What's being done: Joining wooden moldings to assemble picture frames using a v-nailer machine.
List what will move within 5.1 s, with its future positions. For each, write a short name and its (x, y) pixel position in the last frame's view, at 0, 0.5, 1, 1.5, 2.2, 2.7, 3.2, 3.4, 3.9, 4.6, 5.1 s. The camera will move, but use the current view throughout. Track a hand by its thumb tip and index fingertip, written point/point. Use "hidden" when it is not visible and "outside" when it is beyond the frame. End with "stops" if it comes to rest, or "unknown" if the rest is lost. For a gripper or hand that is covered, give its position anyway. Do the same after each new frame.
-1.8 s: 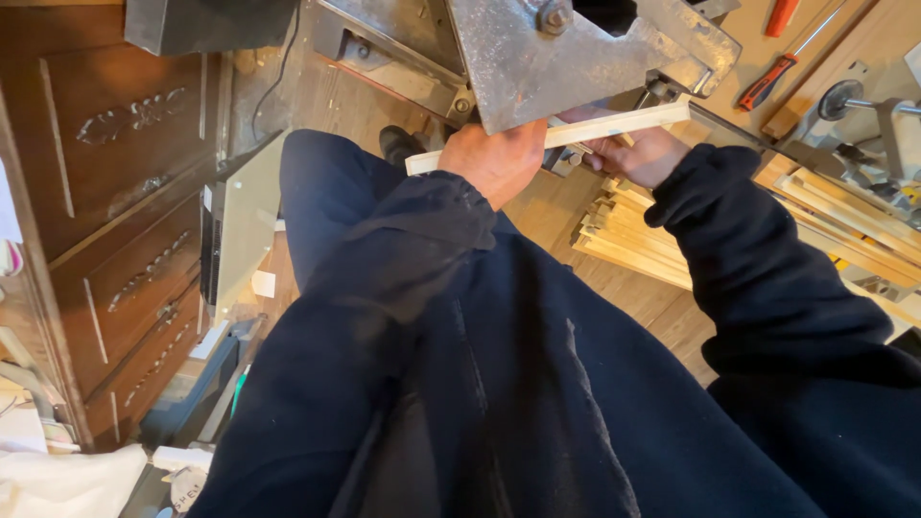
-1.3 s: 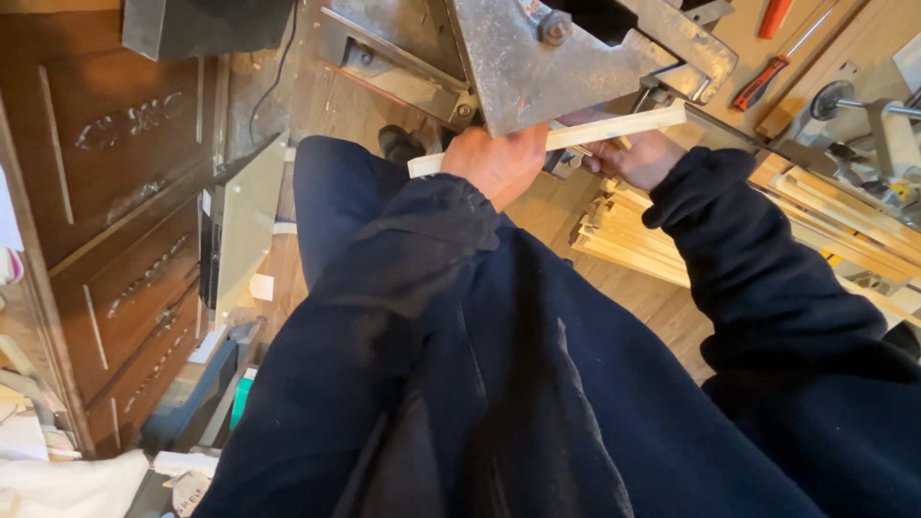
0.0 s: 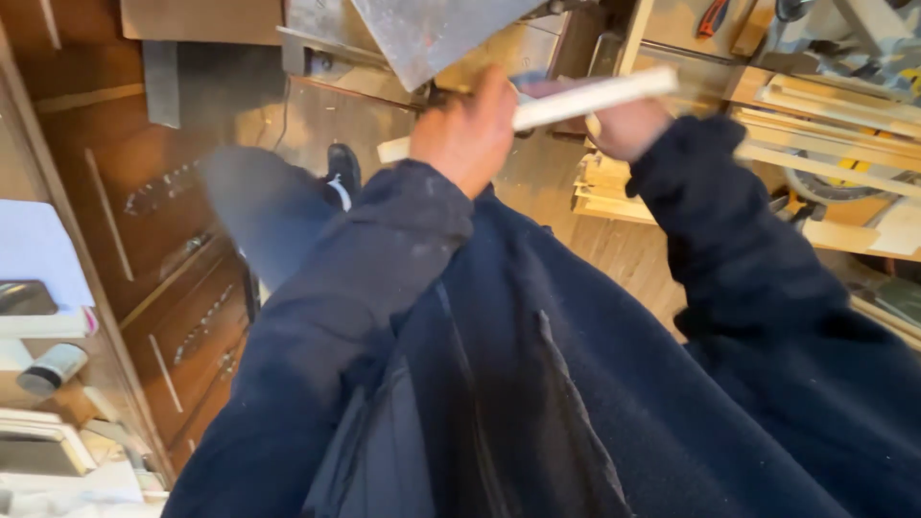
short wooden molding: (530, 114) (395, 188) (228, 205) outside (60, 71) (223, 91) outside outside outside outside hidden
long wooden molding strip: hidden (577, 224) (493, 234) (527, 223) (537, 212) (553, 215) (535, 97) (526, 59) (469, 45) (404, 22) (436, 35)
small wooden block: (593, 127) (429, 240) (384, 263) (403, 222) (404, 212) (402, 206) (445, 113) (440, 75) (424, 81) (443, 75) (420, 67)
left hand: (489, 114)/(489, 94) (346, 187)/(373, 174) (198, 220)/(199, 203) (49, 117)/(74, 117) (139, 146)/(163, 159) (205, 156)/(204, 139) outside outside outside outside outside
right hand: (568, 120)/(527, 95) (413, 213)/(398, 195) (370, 234)/(370, 210) (392, 205)/(392, 194) (388, 194)/(389, 184) (380, 189)/(384, 185) (439, 88)/(413, 55) (445, 69)/(423, 43) (428, 89)/(413, 49) (442, 75)/(433, 52) (412, 56)/(411, 45)

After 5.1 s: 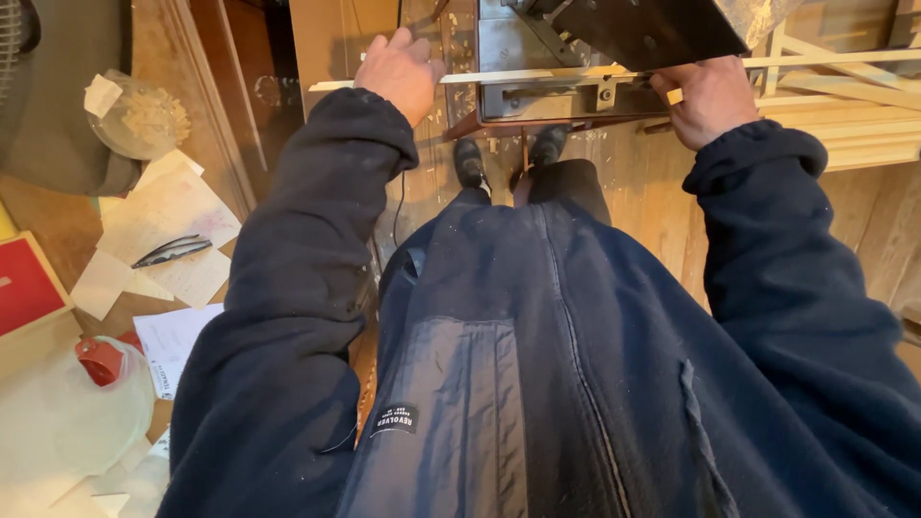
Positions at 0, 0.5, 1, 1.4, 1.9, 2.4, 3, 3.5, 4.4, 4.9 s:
long wooden molding strip: (691, 65) (624, 78) (580, 96) (580, 105) (585, 102) (590, 98) (618, 99) (588, 88) (584, 88) (581, 91)
small wooden block: (673, 96) (511, 126) (517, 122) (520, 122) (521, 122) (526, 116) (526, 121) (523, 125) stops
small thin wooden offcut: hidden hidden (342, 139) (349, 111) (353, 110) (348, 105) (447, 177) (494, 78) (487, 93) (486, 94)
left hand: (428, 78)/(437, 72) (428, 76)/(427, 68) (315, 118)/(293, 93) (321, 105)/(312, 89) (327, 100)/(324, 88) (324, 98)/(314, 80) (447, 188)/(460, 173) (482, 79)/(478, 59) (462, 87)/(470, 80) (468, 80)/(473, 79)
right hand: (665, 89)/(661, 80) (504, 108)/(496, 72) (501, 102)/(491, 84) (500, 106)/(490, 91) (502, 108)/(490, 91) (506, 104)/(496, 79) (516, 100)/(508, 85) (538, 125)/(508, 91) (536, 123)/(510, 85) (532, 117)/(508, 84)

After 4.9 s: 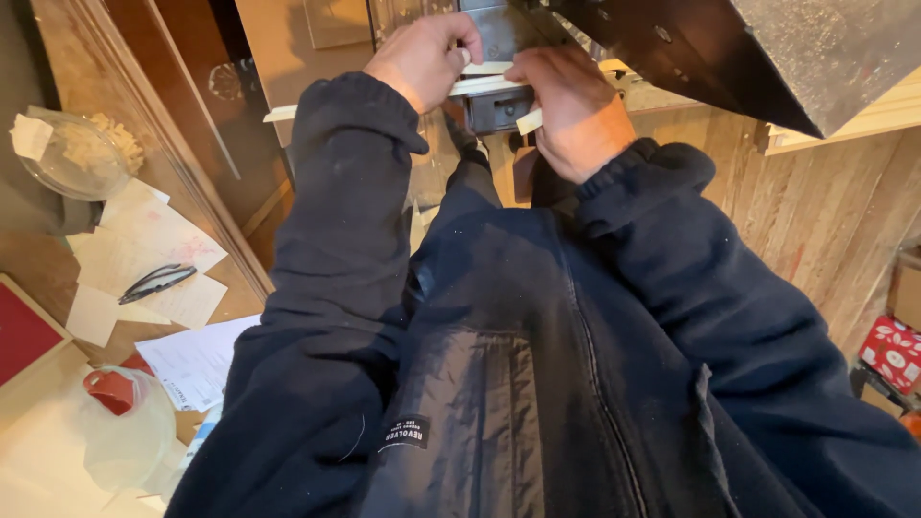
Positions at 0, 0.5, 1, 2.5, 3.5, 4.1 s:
long wooden molding strip: (607, 66) (605, 62) (593, 62) (545, 78) (520, 87) (521, 83)
small wooden block: (530, 122) (528, 118) (616, 219) hidden hidden hidden
small thin wooden offcut: (486, 68) (498, 72) (517, 66) hidden hidden hidden
left hand: (464, 51)/(470, 48) (492, 81)/(479, 68) (490, 78)/(489, 60) (508, 85)/(509, 67) (507, 88)/(513, 71) (501, 79)/(516, 63)
right hand: (547, 107)/(517, 71) (538, 105)/(516, 67) (608, 177)/(596, 157) (794, 67)/(794, 43) (753, 57)/(745, 46) (743, 57)/(742, 46)

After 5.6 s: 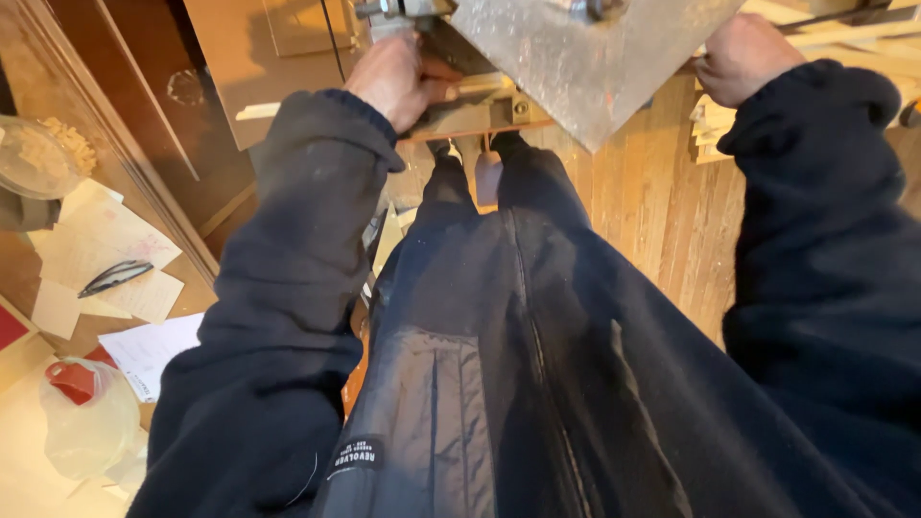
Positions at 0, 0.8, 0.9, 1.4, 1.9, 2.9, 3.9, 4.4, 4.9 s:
long wooden molding strip: (489, 83) (574, 73) (564, 73) (542, 99) (535, 120) (589, 76) (487, 97) (764, 51) (748, 62)
small wooden block: hidden (472, 134) (474, 130) (483, 127) (493, 126) (480, 135) hidden hidden hidden
left hand: (447, 92)/(450, 77) (466, 75)/(454, 65) (456, 77)/(443, 68) (294, 112)/(282, 94) (277, 118)/(271, 103) (467, 70)/(470, 61) (460, 96)/(462, 85) (462, 97)/(459, 79) (460, 93)/(455, 89)
right hand: (686, 61)/(676, 42) (472, 128)/(464, 81) (475, 123)/(467, 77) (474, 122)/(475, 79) (480, 121)/(482, 85) (491, 134)/(490, 77) (662, 104)/(662, 92) (640, 78)/(636, 47) (640, 74)/(634, 58)

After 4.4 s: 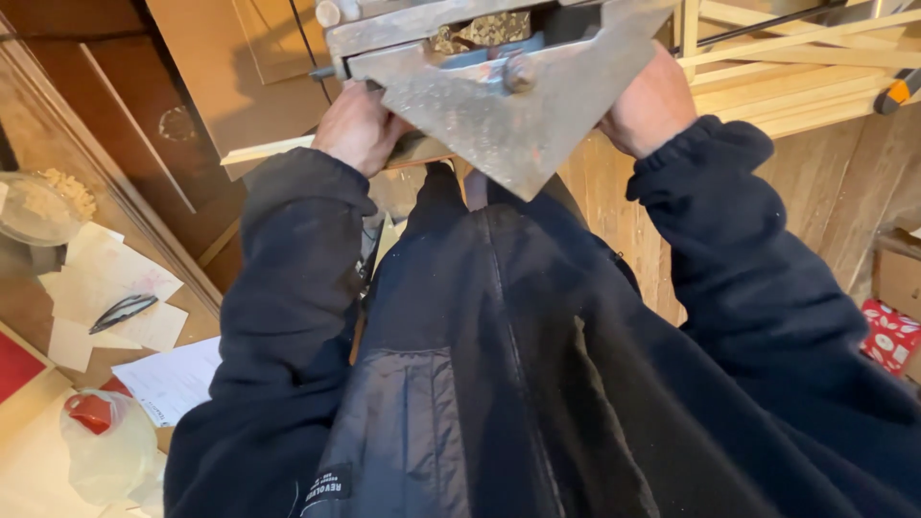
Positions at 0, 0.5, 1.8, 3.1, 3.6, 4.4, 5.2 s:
long wooden molding strip: (698, 60) (690, 68) (681, 66) (676, 71) (675, 67) (683, 71) (453, 110)
left hand: (411, 119)/(407, 100) (409, 115)/(405, 110) (417, 110)/(420, 80) (418, 114)/(424, 103) (419, 115)/(424, 104) (423, 115)/(432, 90) (426, 111)/(429, 100)

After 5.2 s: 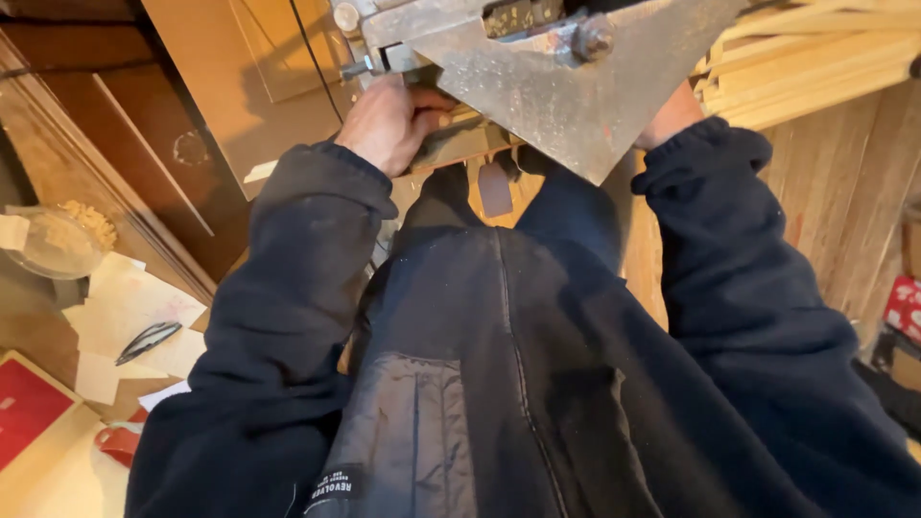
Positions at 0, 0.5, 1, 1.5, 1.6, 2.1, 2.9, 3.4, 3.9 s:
long wooden molding strip: (468, 114) (716, 40) (701, 35) (696, 41) (697, 41) (698, 40) (692, 45) (692, 48) (684, 49)
right hand: (583, 88)/(587, 47) (593, 91)/(596, 64) (608, 76)/(594, 57) (598, 85)/(592, 66) (599, 83)/(592, 65) (599, 82)/(593, 62) (600, 86)/(592, 73) (590, 92)/(587, 74) (586, 92)/(584, 78)

